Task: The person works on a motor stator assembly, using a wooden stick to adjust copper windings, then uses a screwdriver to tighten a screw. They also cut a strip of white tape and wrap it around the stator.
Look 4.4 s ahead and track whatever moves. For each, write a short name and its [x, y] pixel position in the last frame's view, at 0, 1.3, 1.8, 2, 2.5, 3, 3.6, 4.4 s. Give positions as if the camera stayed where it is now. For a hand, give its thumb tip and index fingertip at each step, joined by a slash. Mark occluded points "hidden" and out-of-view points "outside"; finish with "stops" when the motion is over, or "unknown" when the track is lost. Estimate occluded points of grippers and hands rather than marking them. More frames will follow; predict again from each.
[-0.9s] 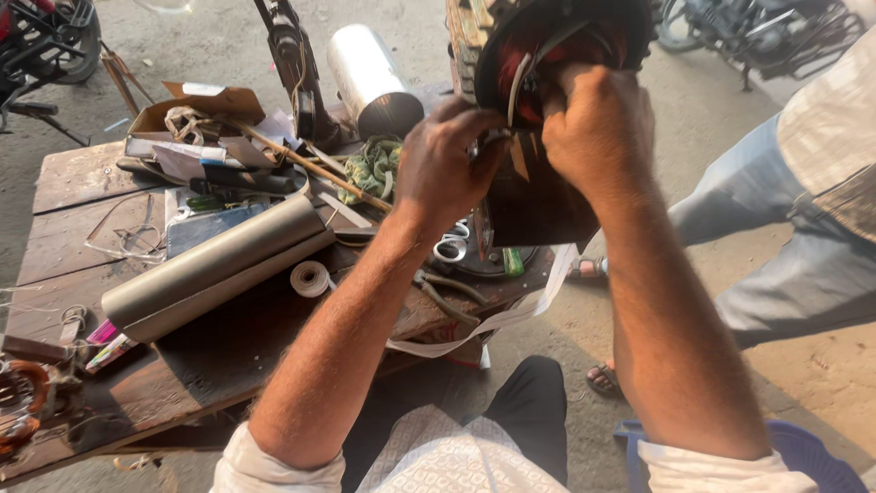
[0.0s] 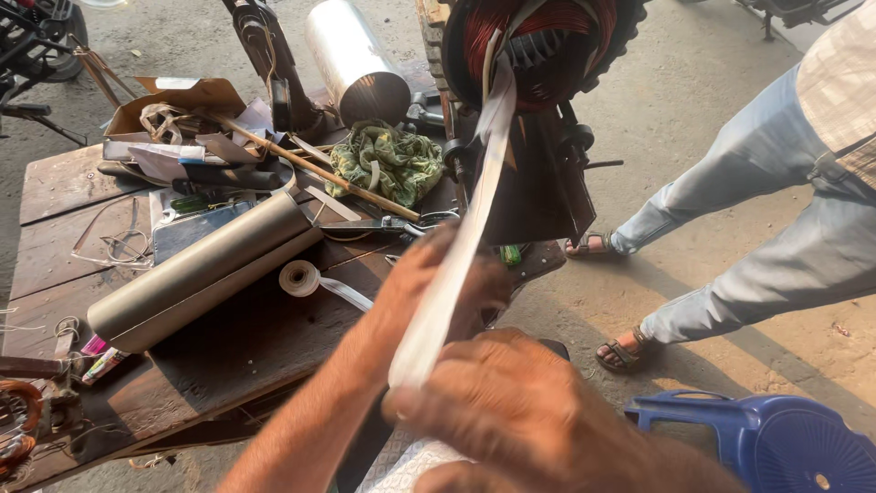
white tape roll: [298, 278] hidden [305, 276] [302, 280] [320, 289] [339, 301] [295, 274] [320, 298]
long white tape strip: [458, 253] [525, 271] [509, 197] [510, 209] [487, 240] [498, 256] [489, 256] [485, 225]
thin red twisted wire: hidden [752, 406] [494, 277] [519, 319] [516, 400] [524, 415] [504, 363] [474, 282]
left hand: [497, 301]/[499, 284] [364, 269]/[348, 233] [284, 324]/[295, 273] [279, 320]/[302, 272] [310, 309]/[318, 273] [338, 323]/[351, 288] [302, 288]/[272, 235] [325, 305]/[310, 270]
right hand: [430, 487]/[416, 370] [667, 401]/[624, 407] [509, 247]/[513, 219] [520, 255]/[523, 236] [497, 327]/[501, 312] [506, 341]/[510, 337] [486, 393]/[490, 391] [482, 260]/[499, 224]

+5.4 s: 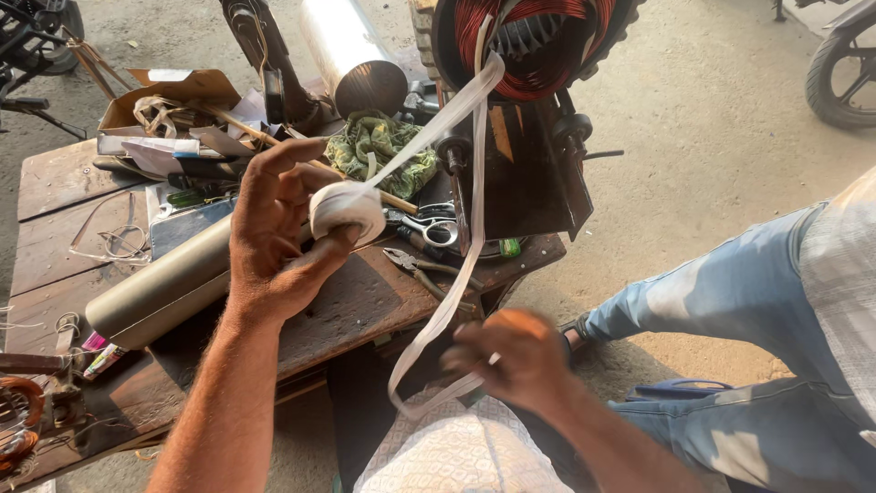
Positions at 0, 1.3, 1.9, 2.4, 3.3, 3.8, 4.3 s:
white tape roll: [346, 214] [509, 157] [521, 166] [519, 160] [517, 150] stops
long white tape strip: [458, 288] [449, 323] [447, 337] [443, 344] [449, 286] [624, 209] [510, 290]
thin red twisted wire: hidden [371, 424] hidden hidden hidden hidden [622, 350]
left hand: [354, 234]/[322, 145] [512, 191]/[507, 101] [529, 198]/[514, 99] [529, 192]/[541, 119] [409, 344]/[418, 308] [437, 382]/[444, 355] [409, 374]/[415, 353]
right hand: [441, 363]/[458, 339] [362, 378]/[368, 370] [354, 430]/[358, 429] [364, 443]/[365, 422] [563, 326]/[556, 299] [688, 126]/[681, 119] [628, 311]/[610, 293]

